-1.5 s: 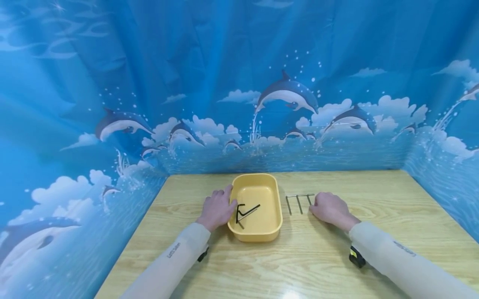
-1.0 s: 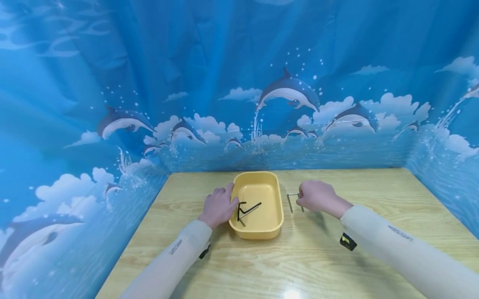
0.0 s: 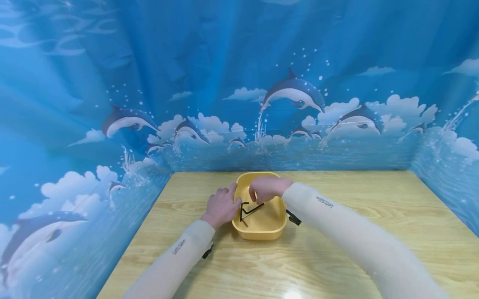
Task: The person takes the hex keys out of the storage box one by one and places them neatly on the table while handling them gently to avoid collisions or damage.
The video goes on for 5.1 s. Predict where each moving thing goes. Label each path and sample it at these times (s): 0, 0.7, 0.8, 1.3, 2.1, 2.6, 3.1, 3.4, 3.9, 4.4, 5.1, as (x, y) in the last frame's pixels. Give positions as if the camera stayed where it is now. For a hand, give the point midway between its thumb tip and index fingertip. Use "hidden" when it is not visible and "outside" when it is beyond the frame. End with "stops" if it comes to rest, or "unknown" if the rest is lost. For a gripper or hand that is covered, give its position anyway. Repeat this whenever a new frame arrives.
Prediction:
black hex key: (254, 209) (254, 210) (254, 209) (253, 208) (251, 207) (254, 204) (262, 197) (271, 193) (295, 189) (321, 194) (330, 201)
right hand: (256, 202) (254, 206) (254, 205) (256, 204) (254, 207) (259, 206) (267, 200) (275, 195) (296, 191) (319, 196) (330, 200)

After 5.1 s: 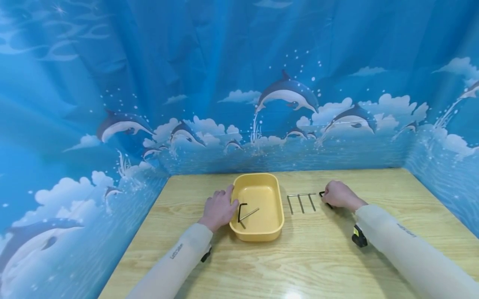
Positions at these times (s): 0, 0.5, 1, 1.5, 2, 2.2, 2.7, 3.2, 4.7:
right hand: (327, 200) (325, 201) (322, 200) (324, 202) (312, 198) (300, 196) (265, 197) (248, 203) (255, 212)

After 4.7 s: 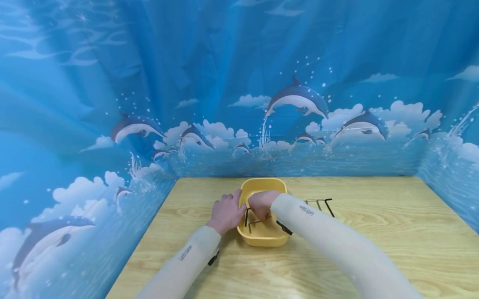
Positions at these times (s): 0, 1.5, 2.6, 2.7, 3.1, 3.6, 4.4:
silver hex key: (257, 221) (284, 203) (332, 200) (335, 202) (344, 206) (343, 207) (339, 207)
right hand: (263, 217) (291, 206) (334, 207) (337, 208) (347, 212) (345, 213) (340, 211)

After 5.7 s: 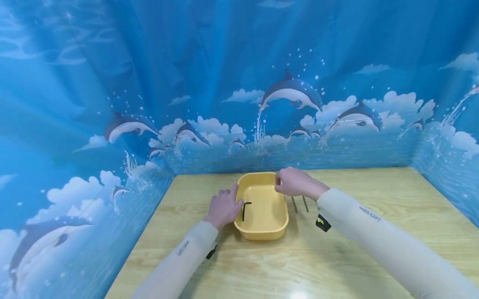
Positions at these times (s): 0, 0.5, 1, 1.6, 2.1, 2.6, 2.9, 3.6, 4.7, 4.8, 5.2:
black hex key: (244, 211) (244, 211) (244, 212) (245, 213) (256, 210) (260, 207) (259, 204) (279, 196) (329, 195) (331, 195) (345, 201)
right hand: (276, 190) (257, 194) (250, 203) (249, 205) (254, 207) (257, 202) (254, 199) (278, 194) (329, 195) (331, 195) (345, 196)

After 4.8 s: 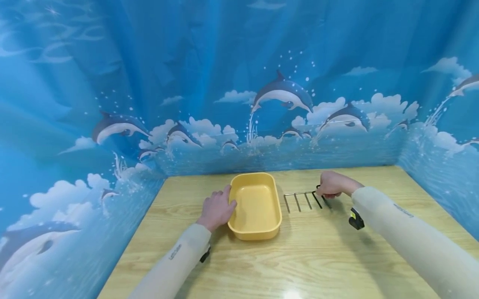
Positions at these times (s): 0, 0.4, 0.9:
black hex key: (323, 194) (336, 200) hidden
right hand: (322, 195) (335, 195) unknown

